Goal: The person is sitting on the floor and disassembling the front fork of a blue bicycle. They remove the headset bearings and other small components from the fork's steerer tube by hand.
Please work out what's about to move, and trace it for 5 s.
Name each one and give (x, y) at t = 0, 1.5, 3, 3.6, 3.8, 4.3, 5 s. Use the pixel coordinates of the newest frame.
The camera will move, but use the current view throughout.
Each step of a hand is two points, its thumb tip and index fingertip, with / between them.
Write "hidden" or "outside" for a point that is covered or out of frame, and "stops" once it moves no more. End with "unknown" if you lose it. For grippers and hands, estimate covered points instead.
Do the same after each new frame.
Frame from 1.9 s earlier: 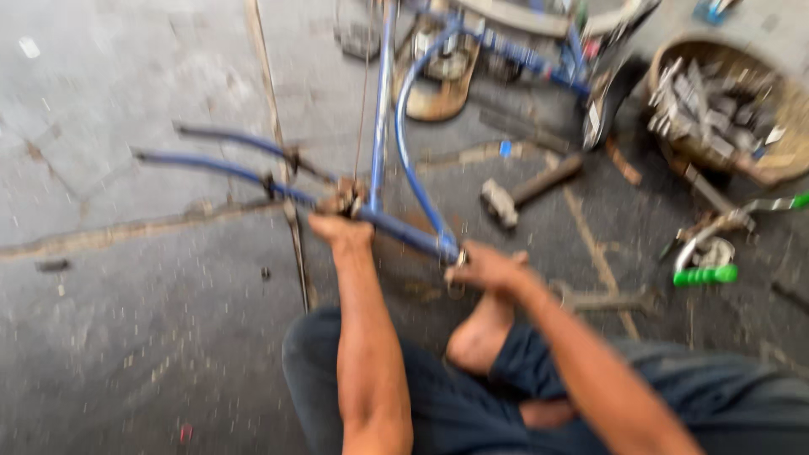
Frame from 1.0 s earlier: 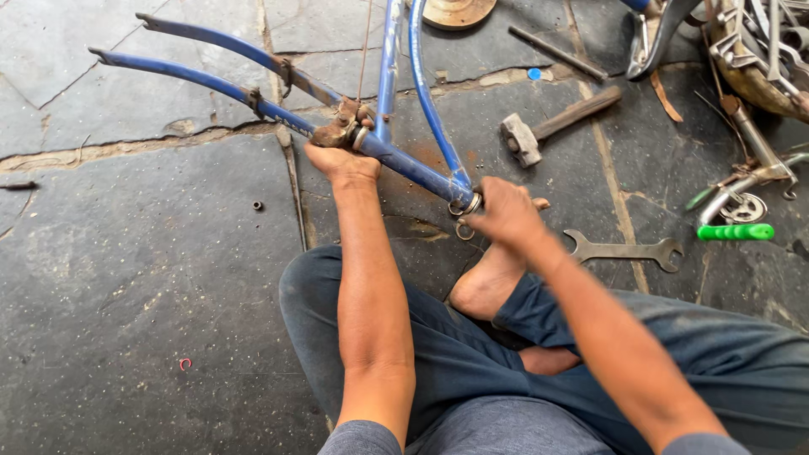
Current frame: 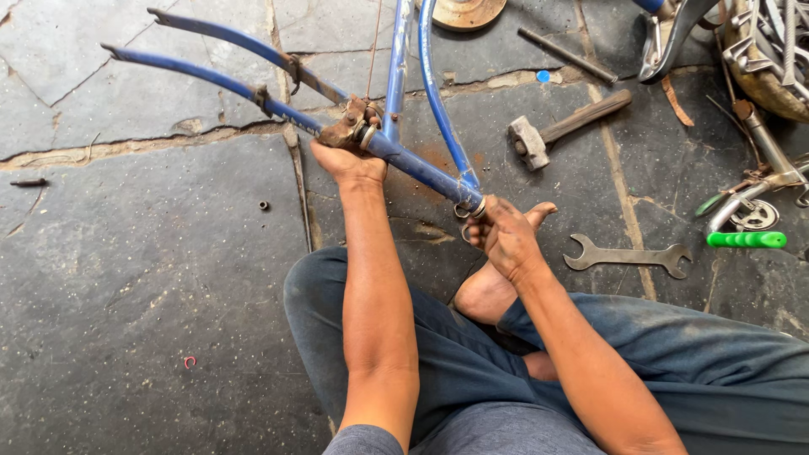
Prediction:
blue bicycle frame: (427, 61) (427, 61) (427, 61) (427, 61) (427, 61) (427, 61) outside
silver headset lock nut: (480, 207) (483, 207) hidden (492, 215) (568, 177) (543, 195) (543, 195)
right hand: (491, 197)/(479, 204) (489, 210)/(486, 196) (485, 198)/(473, 198) (501, 211)/(501, 201) (561, 178)/(562, 171) (506, 183)/(505, 171) (508, 184)/(474, 193)

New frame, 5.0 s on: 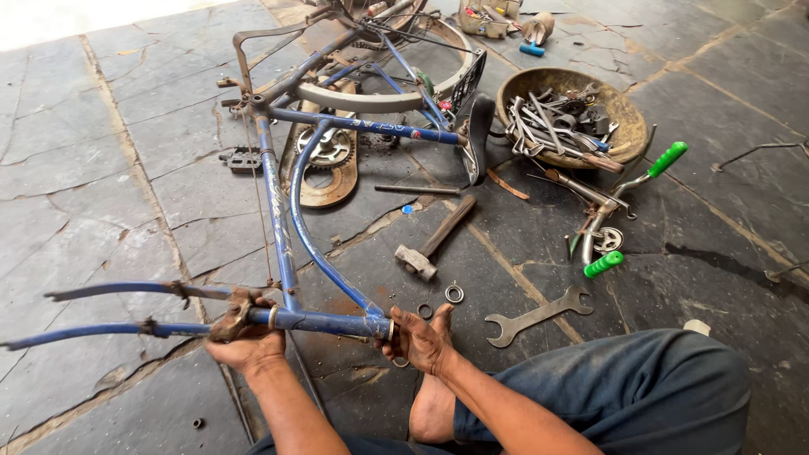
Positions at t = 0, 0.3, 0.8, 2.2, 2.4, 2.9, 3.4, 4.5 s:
blue bicycle fork: (234, 316) (235, 316) (235, 322) (176, 308) (179, 311) (172, 299) (145, 301) (60, 363)
blue bicycle frame: (311, 143) (310, 141) (306, 147) (305, 152) (301, 154) (299, 165) (290, 168) (309, 205)
left hand: (215, 320)/(239, 291) (216, 327)/(239, 292) (221, 330)/(240, 312) (195, 313)/(209, 302) (198, 316)/(212, 303) (231, 302)/(245, 299) (209, 299)/(222, 297) (119, 347)/(135, 333)
right hand: (398, 308)/(379, 325) (402, 303)/(380, 325) (400, 303)/(376, 329) (411, 305)/(380, 329) (413, 305)/(385, 324) (391, 316)/(380, 328) (396, 314)/(394, 326) (419, 319)/(414, 328)

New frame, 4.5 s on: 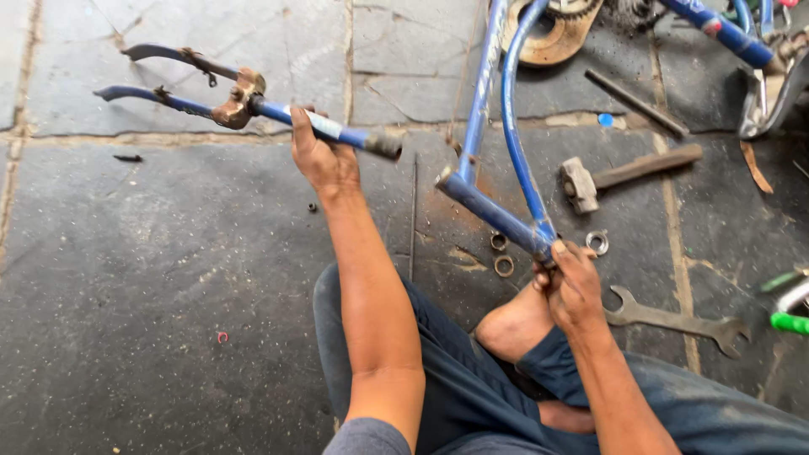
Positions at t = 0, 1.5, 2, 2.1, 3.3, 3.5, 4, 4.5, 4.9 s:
blue bicycle fork: (239, 99) (318, 138) (320, 140) (321, 138) (319, 140) (317, 138) (315, 140) (317, 139) (327, 156)
blue bicycle frame: (514, 51) (509, 10) (510, 7) (512, 7) (517, 4) stops
left hand: (286, 111)/(300, 104) (340, 126)/(352, 135) (338, 149)/(344, 131) (340, 150)/(345, 131) (332, 126)/(336, 125) (316, 134)/(331, 125) (314, 131)/(329, 122) (326, 135)/(354, 130) (335, 165)/(369, 161)
right hand: (561, 246)/(548, 249) (468, 258)/(477, 237) (467, 261)/(473, 244) (467, 261)/(473, 245) (463, 265)/(470, 247) (463, 265)/(469, 247) (463, 267)/(470, 248) (465, 264)/(469, 247) (551, 243)/(520, 237)

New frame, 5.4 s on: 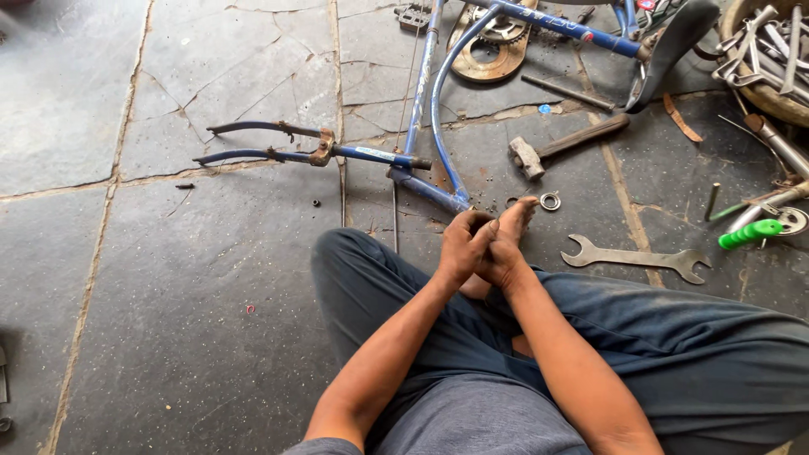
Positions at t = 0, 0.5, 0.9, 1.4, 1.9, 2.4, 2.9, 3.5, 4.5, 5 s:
blue bicycle frame: (465, 38) (465, 38) (465, 38) (465, 38) (465, 38) (465, 38) (465, 38) (481, 52) (478, 52) (454, 115)
flat rusty washer: (479, 243) (479, 243) (479, 243) (479, 243) (479, 243) hidden hidden (498, 255) (496, 249) (495, 246)
left hand: (494, 224)/(492, 220) (525, 284)/(515, 231) (529, 296)/(513, 232) (412, 227)/(409, 224) (433, 234)/(427, 225) (487, 233)/(505, 234) (453, 231)/(471, 235) (404, 196)/(426, 203) (437, 203)/(439, 228) (446, 177)/(451, 191)
right hand: (506, 206)/(481, 211) (511, 213)/(489, 220) (501, 215)/(482, 225) (601, 212)/(587, 216) (598, 201)/(580, 202) (466, 268)/(466, 247) (481, 260)/(490, 236) (528, 243)/(515, 250) (484, 229)/(480, 230) (512, 236)/(506, 239)

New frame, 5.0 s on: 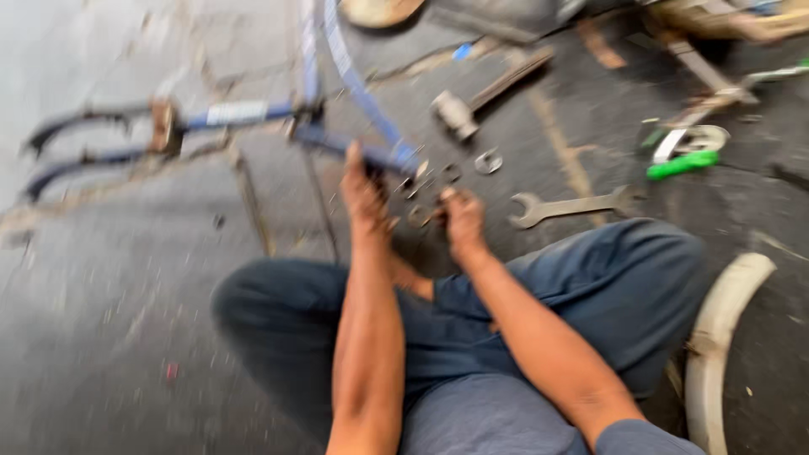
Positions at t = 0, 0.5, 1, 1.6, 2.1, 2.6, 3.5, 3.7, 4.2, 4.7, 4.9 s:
blue bicycle frame: (341, 57) (326, 70) (312, 45) (302, 45) (310, 38) (311, 34) outside stops
threaded headset bearing race: (408, 186) (408, 186) hidden hidden (418, 193) (506, 165) stops
left hand: (355, 151)/(365, 165) (311, 146)/(335, 162) (312, 150)/(335, 164) (306, 156)/(327, 171) (324, 174)/(340, 186) (298, 180)/(318, 171) (244, 125)/(280, 115) (240, 127)/(277, 116) (233, 123)/(270, 113) (245, 114)/(282, 108) (247, 108)/(283, 109)
right hand: (445, 197)/(439, 201) (418, 203)/(421, 188) (374, 193)/(364, 162) (409, 197)/(400, 181) (415, 211)/(426, 186) (497, 171)/(520, 160) (397, 185)/(397, 164) (405, 194)/(404, 176) (436, 176)/(446, 156) (405, 181)/(416, 154) (403, 189)/(401, 171)

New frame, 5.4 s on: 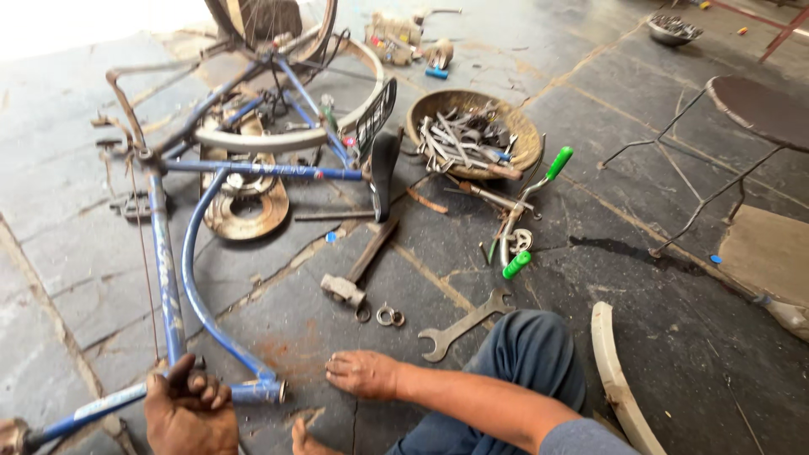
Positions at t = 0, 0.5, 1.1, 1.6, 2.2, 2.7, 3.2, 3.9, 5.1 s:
small steel ball bearings: hidden hidden (293, 381) (298, 379) (275, 373) (281, 373) (272, 374) (305, 389) hidden
left hand: (146, 382)/(187, 362) (159, 381)/(202, 367) (265, 362)/(290, 353) (274, 363)/(300, 349) (250, 360)/(274, 348) (250, 360)/(275, 344) (245, 357)/(270, 343) (292, 366)/(311, 362) (292, 349)/(313, 351)
right hand: (343, 384)/(331, 375) (339, 385)/(340, 383) (345, 352)/(343, 349) (357, 378)/(362, 360) (395, 371)/(400, 366) (363, 391)/(340, 367) (357, 400)/(355, 399) (352, 371)/(351, 363) (338, 413)/(330, 402)

